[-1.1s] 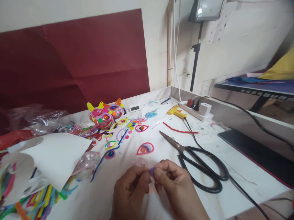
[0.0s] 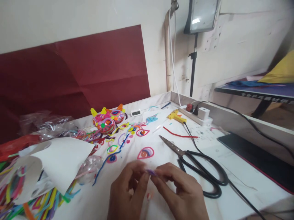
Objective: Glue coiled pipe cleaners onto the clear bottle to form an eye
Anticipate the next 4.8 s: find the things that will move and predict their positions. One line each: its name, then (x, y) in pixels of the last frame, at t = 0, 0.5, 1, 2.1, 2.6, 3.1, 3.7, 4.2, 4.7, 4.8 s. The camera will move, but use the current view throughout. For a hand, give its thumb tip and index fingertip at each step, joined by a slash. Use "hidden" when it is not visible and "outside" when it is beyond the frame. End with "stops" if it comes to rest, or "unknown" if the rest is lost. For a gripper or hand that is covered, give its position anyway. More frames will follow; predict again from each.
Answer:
purple coiled pipe cleaner: (151, 173) (153, 171) (155, 182) (158, 200) (157, 208) (159, 206) (164, 213) outside outside outside
left hand: (147, 172)/(146, 169) (155, 169)/(156, 177) (153, 178)/(153, 192) (156, 198)/(154, 208) (158, 202)/(152, 213) (156, 200)/(153, 211) (162, 207)/(161, 215) outside (168, 214)/outside (167, 213)/outside
right hand: (153, 176)/(153, 177) (158, 179)/(154, 175) (155, 178)/(156, 182) (164, 187)/(167, 201) (167, 193)/(163, 197) (157, 203)/(161, 207) (171, 198)/(168, 211) (179, 189)/(179, 203) (167, 197)/(165, 206) (166, 202)/(168, 212)

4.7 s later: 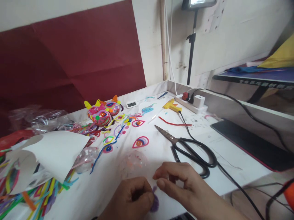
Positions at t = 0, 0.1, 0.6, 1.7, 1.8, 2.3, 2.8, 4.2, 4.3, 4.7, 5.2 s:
purple coiled pipe cleaner: (155, 202) (156, 202) (154, 181) (152, 185) (152, 183) (145, 175) (142, 166) (132, 133) (132, 132) (134, 133) (134, 135)
left hand: (157, 195)/(151, 207) (156, 194)/(151, 207) (148, 178)/(152, 189) (151, 181)/(153, 191) (151, 181)/(152, 192) (142, 168)/(145, 180) (145, 166)/(145, 176) (135, 133)/(132, 137) (134, 132)/(132, 136) (133, 132)/(133, 138) (135, 132)/(134, 135)
right hand: (156, 181)/(155, 188) (155, 185)/(158, 193) (154, 171)/(157, 185) (153, 181)/(154, 186) (154, 181)/(155, 185) (144, 171)/(148, 175) (145, 163)/(148, 168) (131, 130)/(136, 135) (132, 129)/(137, 135) (130, 131)/(136, 137) (131, 132)/(137, 137)

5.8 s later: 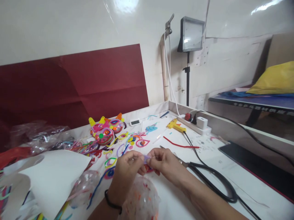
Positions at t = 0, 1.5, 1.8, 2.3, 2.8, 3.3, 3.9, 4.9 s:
purple coiled pipe cleaner: (147, 159) (139, 172) (140, 170) (139, 170) (139, 171) (141, 169) (140, 170) (137, 165)
left hand: (145, 157)/(144, 160) (139, 170)/(140, 177) (140, 170)/(140, 174) (136, 167)/(138, 174) (135, 171)/(138, 177) (139, 175)/(141, 172) (135, 175)/(138, 172) (134, 162)/(135, 165)
right hand: (146, 162)/(149, 164) (147, 175)/(144, 179) (144, 172)/(144, 177) (142, 166)/(142, 172) (144, 172)/(140, 177) (145, 168)/(141, 174) (144, 168)/(139, 171) (136, 167)/(138, 169)

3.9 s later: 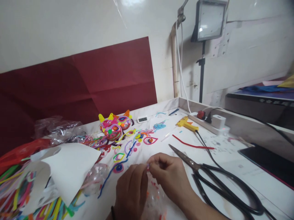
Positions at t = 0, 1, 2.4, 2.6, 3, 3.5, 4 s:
purple coiled pipe cleaner: (148, 167) (145, 162) (146, 168) (146, 168) (146, 170) (147, 172) hidden
left hand: (143, 172)/(146, 169) (142, 159)/(142, 162) (145, 166)/(147, 167) (144, 166)/(147, 169) (145, 167)/(146, 172) (145, 167)/(147, 171) (146, 168)/(146, 174)
right hand: (152, 166)/(147, 168) (144, 164)/(146, 166) (151, 169)/(149, 174) (151, 169)/(149, 174) (149, 169)/(146, 173) (152, 170)/(147, 173) (150, 171)/(145, 170)

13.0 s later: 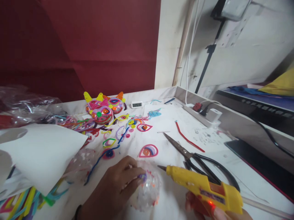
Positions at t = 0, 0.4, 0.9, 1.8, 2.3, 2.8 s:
yellow hot glue gun: hidden hidden hidden (197, 131) (174, 113) (172, 114)
left hand: (139, 176)/(147, 178) (139, 176)/(145, 179) (138, 175)/(143, 173) (118, 150)/(120, 147) (109, 146)/(111, 143) (98, 143)/(100, 141)

